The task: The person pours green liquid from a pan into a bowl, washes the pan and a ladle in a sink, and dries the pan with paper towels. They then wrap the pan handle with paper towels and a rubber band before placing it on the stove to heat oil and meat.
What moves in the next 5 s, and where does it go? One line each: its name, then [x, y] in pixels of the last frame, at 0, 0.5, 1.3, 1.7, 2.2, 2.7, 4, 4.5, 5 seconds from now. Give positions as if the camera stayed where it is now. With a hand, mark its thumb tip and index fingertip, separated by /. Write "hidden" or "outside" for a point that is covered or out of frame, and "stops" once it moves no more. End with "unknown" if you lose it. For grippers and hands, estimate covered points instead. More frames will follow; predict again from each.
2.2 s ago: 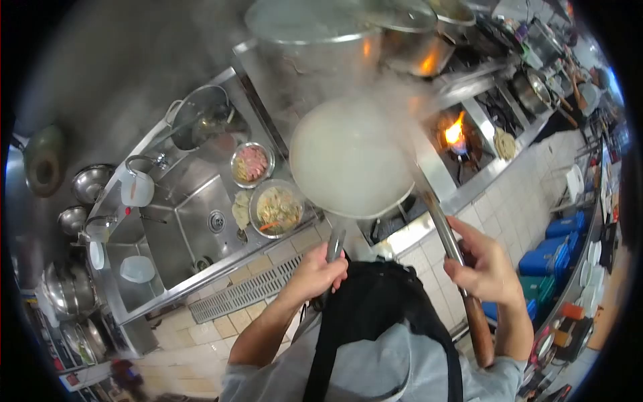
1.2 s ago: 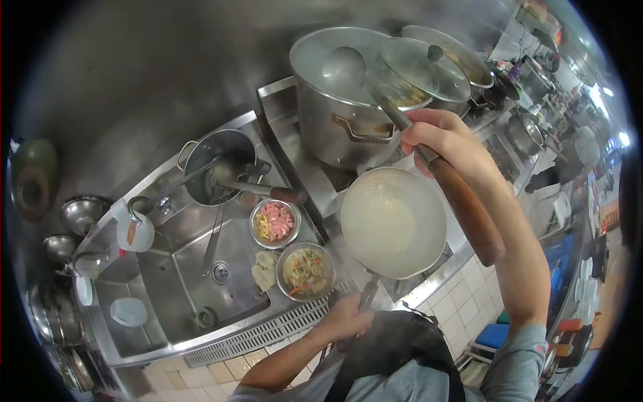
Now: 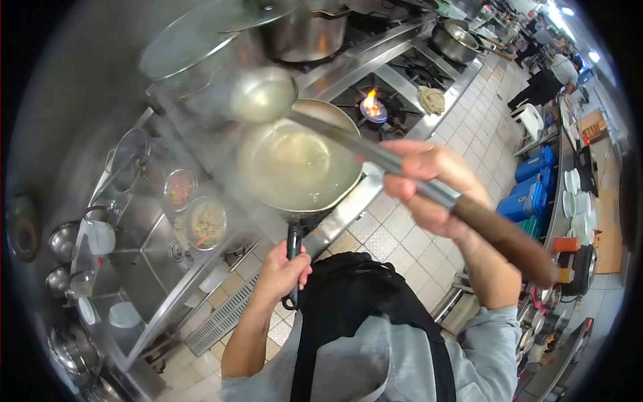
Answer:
cream-colored wok pan with black handle: [300, 157] [357, 122] [384, 69] [386, 72] [382, 91] [382, 98] stops
steel ladle with wooden handle: [372, 153] [415, 165] [456, 121] [429, 108] [423, 101] stops
small steel bowl: [181, 189] [181, 189] [181, 189] [181, 189] [181, 189] [181, 189] [181, 189] [180, 187] [167, 192]
raw meat pieces with ginger strips: [181, 189] [181, 189] [181, 189] [181, 189] [181, 189] [181, 189] [181, 189] [180, 188] [167, 194]
left hand: [308, 258]/[304, 252] [379, 201]/[374, 198] [411, 117]/[407, 117] [430, 113]/[426, 114] [427, 128]/[424, 129] [428, 137]/[425, 138] [172, 208]/[171, 212] [176, 203]/[175, 208] [160, 209]/[157, 208]
right hand: [412, 158]/[370, 156] [436, 197]/[424, 168] [463, 139]/[462, 123] [435, 116]/[432, 103] [444, 112]/[439, 104] [456, 116]/[451, 111] [466, 128]/[465, 121] [446, 115]/[444, 108] [441, 114]/[438, 108]

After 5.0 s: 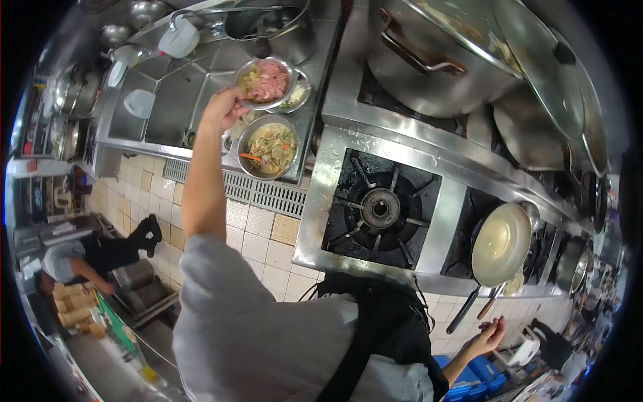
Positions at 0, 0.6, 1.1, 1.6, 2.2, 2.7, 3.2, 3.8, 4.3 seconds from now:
small steel bowl: [265, 82] [493, 240] [518, 254] [539, 236] [550, 235] [493, 355] [455, 390] outside outside
raw meat pieces with ginger strips: [265, 81] [480, 226] [502, 237] [490, 242] [495, 248] stops
left hand: [241, 93]/[241, 87] [481, 241]/[490, 218] [517, 252]/[518, 242] [527, 234]/[547, 228] [537, 230]/[558, 220] [480, 310]/[474, 284] [463, 308]/[458, 307] [466, 308]/[465, 299] [421, 366]/[427, 360]
right hand: [496, 324]/[501, 317] [514, 291]/[524, 281] [511, 249]/[522, 239] [505, 253]/[509, 245] [509, 274]/[519, 265] [491, 359]/[494, 351] [441, 393]/[443, 391] outside outside

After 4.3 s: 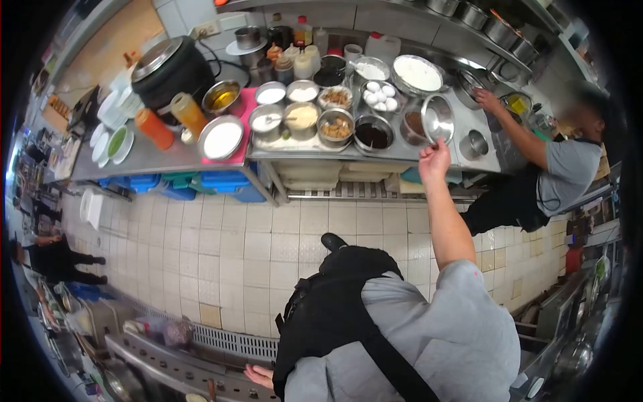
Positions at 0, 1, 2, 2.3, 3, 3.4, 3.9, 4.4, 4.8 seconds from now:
small steel bowl: [437, 120] [471, 146] hidden hidden hidden hidden hidden hidden hidden
small black frying pan: hidden hidden [271, 369] [271, 369] [271, 369] [271, 369] [275, 374] [251, 367] [221, 333]
left hand: [253, 367]/[246, 366] [314, 360]/[314, 363] [361, 389]/[364, 388] [357, 359]/[361, 358] [273, 357]/[275, 356] [273, 361]/[277, 358] [273, 371]/[275, 363] [265, 362]/[263, 359] [247, 347]/[244, 349]
right hand: [440, 137]/[439, 142] [457, 144]/[451, 145] [288, 246]/[291, 247] [267, 227]/[271, 227] [268, 309]/[268, 308] [269, 298]/[271, 297] [270, 303]/[273, 302] [269, 315]/[270, 315] [243, 329]/[233, 329]

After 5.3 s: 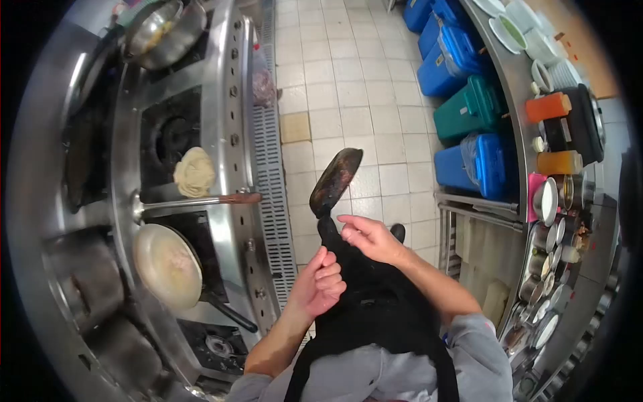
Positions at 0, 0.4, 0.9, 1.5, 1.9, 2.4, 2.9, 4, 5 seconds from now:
small black frying pan: [336, 182] [431, 115] [545, 47] outside outside outside outside outside outside
crumpled beige cloth: [194, 172] [194, 172] [194, 172] [194, 172] [194, 172] [194, 172] [194, 172] [183, 57] outside
left hand: [320, 249]/[322, 263] [362, 242]/[367, 277] [447, 45]/[429, 34] outside outside outside outside [183, 55]/[165, 56] outside
right hand: [346, 233]/[340, 220] [389, 204]/[358, 217] [517, 139]/[508, 140] [489, 82]/[483, 84] [469, 64]/[465, 68] [455, 55]/[451, 60] [445, 53]/[440, 60] [370, 25]/[369, 34] [396, 31]/[391, 38]

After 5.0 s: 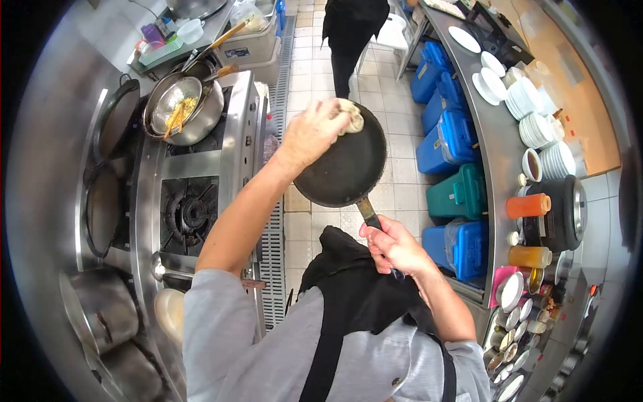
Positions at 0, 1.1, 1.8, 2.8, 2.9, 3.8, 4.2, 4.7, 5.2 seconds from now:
small black frying pan: [342, 156] [318, 155] [427, 115] [488, 75] [488, 70] [529, 131] [528, 128] stops
crumpled beige cloth: [347, 116] [224, 229] [246, 205] hidden hidden hidden hidden hidden hidden
left hand: [333, 130]/[344, 119] [222, 227]/[220, 214] [348, 146]/[367, 131] [463, 68]/[470, 64] [476, 71]/[482, 67] [509, 53]/[510, 53] [517, 61]/[518, 62] [518, 74]/[519, 76] [517, 73]/[518, 75]
right hand: [369, 234]/[364, 237] [358, 218]/[355, 222] [431, 184]/[426, 187] [480, 100]/[477, 100] [477, 90]/[474, 90] [514, 138]/[511, 139] [512, 121]/[510, 121] [507, 106]/[504, 106] unknown

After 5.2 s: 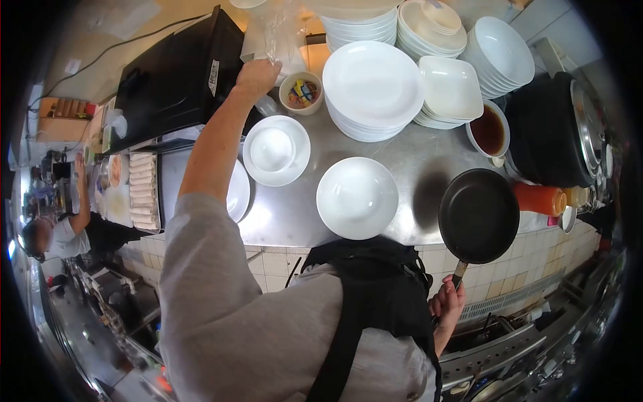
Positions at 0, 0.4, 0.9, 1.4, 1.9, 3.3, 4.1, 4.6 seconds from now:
small black frying pan: [481, 217] [478, 215] [477, 213] [476, 209] [476, 205] [472, 203] [477, 203] [480, 203]
white paper towels: [273, 52] [274, 52] [273, 50] [277, 55] [276, 57] [277, 63] [275, 63] [286, 108]
left hand: [272, 74]/[273, 69] [274, 72]/[278, 63] [278, 67]/[277, 67] [275, 70]/[282, 55] [270, 75]/[276, 68] [276, 81]/[281, 69] [274, 82]/[278, 64] [269, 113]/[251, 72]

